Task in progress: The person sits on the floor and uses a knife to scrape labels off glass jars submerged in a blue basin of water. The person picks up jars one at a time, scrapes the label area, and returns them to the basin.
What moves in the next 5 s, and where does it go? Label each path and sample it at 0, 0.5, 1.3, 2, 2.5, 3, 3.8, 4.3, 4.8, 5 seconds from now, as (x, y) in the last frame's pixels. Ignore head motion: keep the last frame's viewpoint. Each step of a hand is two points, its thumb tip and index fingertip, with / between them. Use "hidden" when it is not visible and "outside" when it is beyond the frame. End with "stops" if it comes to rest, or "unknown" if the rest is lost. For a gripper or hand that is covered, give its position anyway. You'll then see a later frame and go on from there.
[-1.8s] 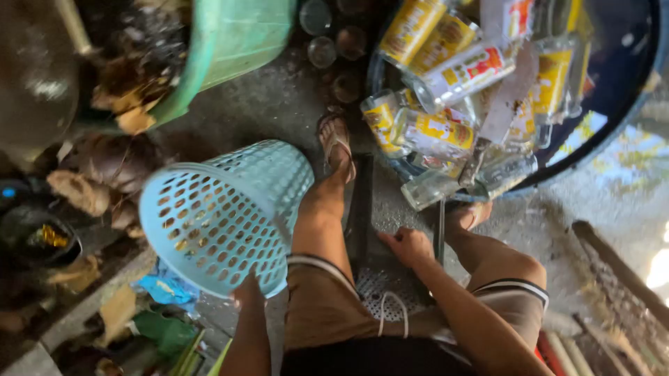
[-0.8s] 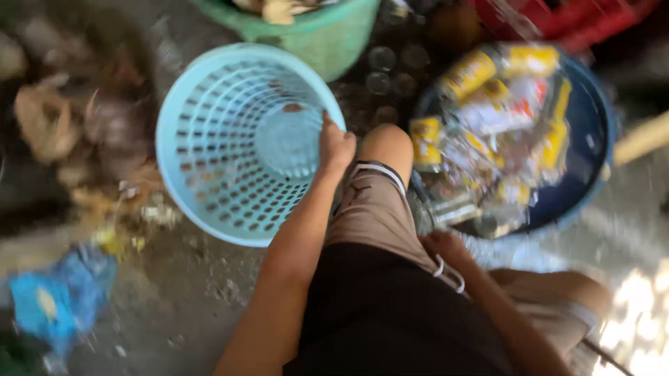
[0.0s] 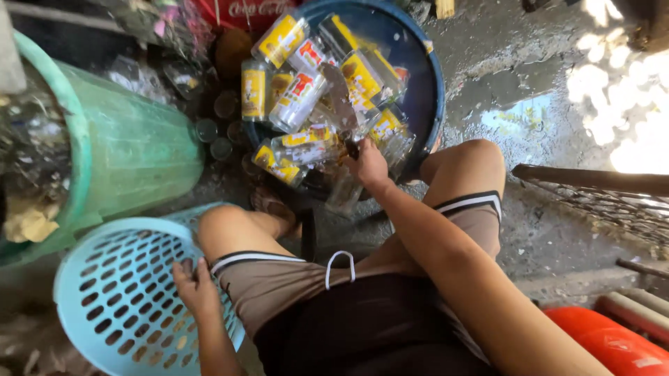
light blue perforated plastic basket: (146, 292) (322, 73) stops
large knife with dark handle: (342, 104) (353, 109) (445, 27) (443, 21) (436, 26) (437, 25) (437, 28) (447, 20) (448, 24) (452, 24)
glass jar with torn yellow label: (306, 144) (306, 144) hidden hidden hidden hidden hidden (386, 90) (378, 28) (382, 28)
left hand: (199, 259)/(177, 260) (214, 220)/(171, 215) (352, 102)/(355, 84) (397, 94)/(408, 87) (393, 104)/(407, 95) (399, 80)/(409, 82) (354, 118)/(388, 108) (390, 96)/(400, 76) (384, 47)/(402, 30) (383, 45)/(402, 34)
right hand: (345, 158)/(359, 146) (362, 152)/(370, 140) (441, 44)/(443, 46) (445, 39)/(455, 42) (443, 41)/(452, 43) (444, 42)/(454, 45) (440, 40)/(449, 40) (448, 39)/(458, 44) (453, 43)/(461, 42) (455, 44)/(465, 44)

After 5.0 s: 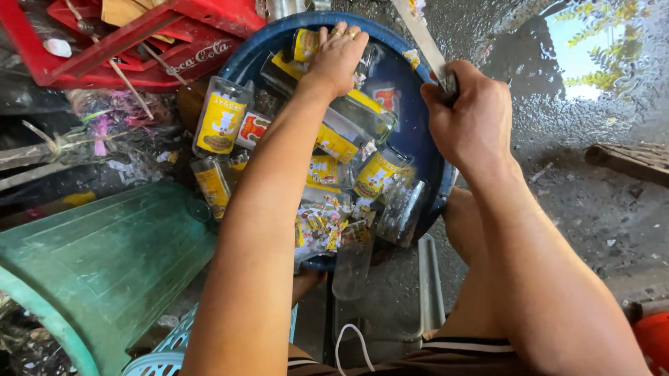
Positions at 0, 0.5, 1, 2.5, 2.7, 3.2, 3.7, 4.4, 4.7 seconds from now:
large knife with dark handle: (423, 40) (419, 44) (436, 51) (439, 51) (436, 51) (435, 49) (381, 151) (323, 259) (315, 292)
glass jar with red and yellow labels: (366, 111) (366, 111) (366, 111) (352, 105) (350, 107) (346, 114) (264, 204) (297, 315) (302, 306)
glass jar with yellow label: (341, 139) (341, 139) (331, 138) (413, 144) stops
left hand: (342, 72)/(363, 49) (362, 90)/(386, 71) (337, 159)/(370, 131) (359, 132)/(388, 103) (365, 128)/(394, 110) (349, 138)/(383, 115) (296, 197)/(231, 180) (318, 298)/(288, 277) (325, 292)/(296, 270)
right hand: (427, 91)/(443, 85) (425, 91)/(439, 89) (429, 88)/(445, 84) (435, 86)/(451, 90) (433, 87)/(447, 88) (432, 87)/(447, 89) (425, 89)/(433, 87) (354, 298)/(368, 302) (349, 322)/(363, 304)

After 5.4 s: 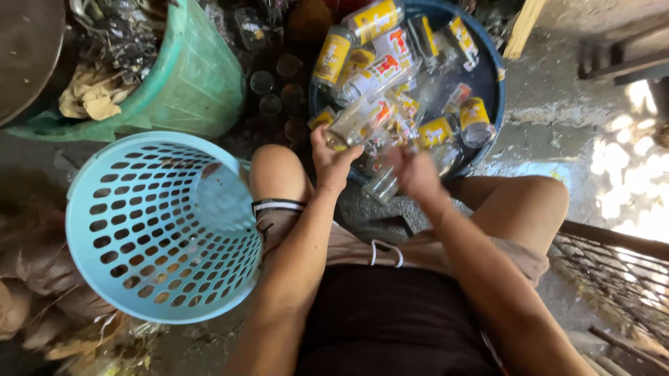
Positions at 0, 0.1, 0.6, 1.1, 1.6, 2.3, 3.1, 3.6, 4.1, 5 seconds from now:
large knife with dark handle: (387, 123) (382, 124) (335, 129) (378, 114) (378, 102) (377, 105) (338, 125) (391, 107) (390, 105) (379, 124)
left hand: (365, 143)/(330, 121) (365, 147)/(331, 124) (366, 148)/(332, 125) (362, 147)/(334, 126) (368, 151)/(337, 121) (363, 149)/(336, 122) (364, 145)/(338, 128) (364, 142)/(345, 131) (368, 150)/(340, 123) (368, 155)/(346, 123)
right hand: (381, 161)/(388, 168) (380, 148)/(391, 157) (376, 154)/(387, 155) (374, 153)/(384, 151) (386, 140)/(398, 146) (381, 131)/(392, 138) (374, 144)/(385, 142) (382, 151)/(389, 153) (387, 147)/(394, 152) (378, 150)/(394, 156)

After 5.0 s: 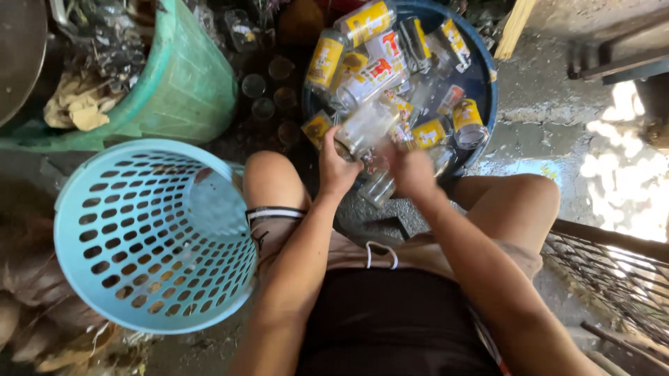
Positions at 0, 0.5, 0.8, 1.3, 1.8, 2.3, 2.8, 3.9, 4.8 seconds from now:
large knife with dark handle: (374, 127) (386, 120) (354, 134) (398, 106) (392, 124) (368, 136) (388, 115) (363, 142) (337, 151)
left hand: (363, 159)/(340, 127) (364, 151)/(334, 127) (366, 154)/(338, 128) (353, 138)/(351, 146) (338, 130)/(346, 143) (341, 132)/(348, 145) (346, 131)/(354, 142) (350, 140)/(350, 147) (347, 133)/(352, 142)
right hand: (374, 154)/(389, 159) (384, 165)/(388, 160) (380, 153)/(392, 154) (409, 139)/(410, 165) (387, 153)/(397, 155) (386, 156)/(396, 160) (393, 147)/(400, 149) (382, 153)/(395, 158) (384, 164)/(390, 160)

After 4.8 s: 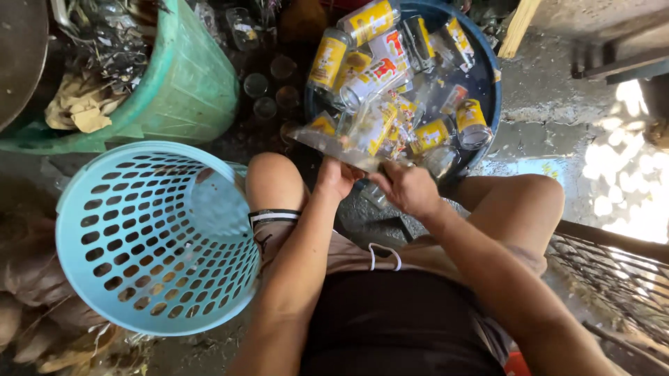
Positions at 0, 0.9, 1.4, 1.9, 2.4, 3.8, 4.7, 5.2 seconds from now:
large knife with dark handle: (340, 151) (352, 136) (389, 117) (384, 113) (374, 128) (457, 114) (477, 107) (408, 117)
glass jar with red and yellow labels: (368, 132) (372, 134) (371, 130) (368, 134) (368, 134) (440, 79) (449, 77) (384, 135)
left hand: (350, 134)/(355, 143) (356, 135)/(358, 145) (357, 139)/(357, 147) (352, 128)/(360, 141) (347, 129)/(359, 142) (441, 103)/(422, 91) (449, 80)/(424, 75) (368, 130)/(356, 131)
right hand: (387, 165)/(394, 161) (388, 152)/(396, 154) (391, 153)/(404, 155) (389, 151)/(395, 153) (382, 151)/(393, 157) (451, 129)/(440, 138) (466, 126)/(458, 135) (423, 154)/(421, 168)

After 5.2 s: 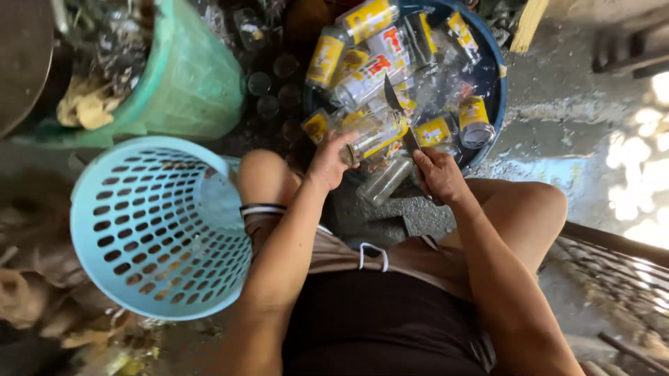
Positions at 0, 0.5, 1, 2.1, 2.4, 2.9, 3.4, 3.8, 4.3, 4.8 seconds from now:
large knife with dark handle: (400, 115) (359, 142) (366, 138) (352, 150) (386, 136) (389, 120) (394, 129) (362, 154) (366, 151) (348, 152)
glass jar with red and yellow labels: (374, 133) (355, 134) (358, 135) (363, 142) (366, 138) (359, 135) (356, 145) (359, 140) stops
left hand: (357, 127)/(348, 128) (357, 161)/(331, 133) (356, 167)/(332, 136) (363, 168)/(337, 137) (364, 168)/(338, 134) (362, 165)/(337, 140) (360, 163)/(338, 145) (358, 163)/(334, 135) stops
right hand: (415, 152)/(414, 166) (372, 174)/(373, 153) (380, 168)/(378, 145) (383, 176)/(379, 155) (385, 171)/(386, 153) (390, 166)/(395, 148) (389, 163)/(394, 150) (374, 177)/(375, 156) (382, 180)/(379, 157) (381, 178)/(381, 166)

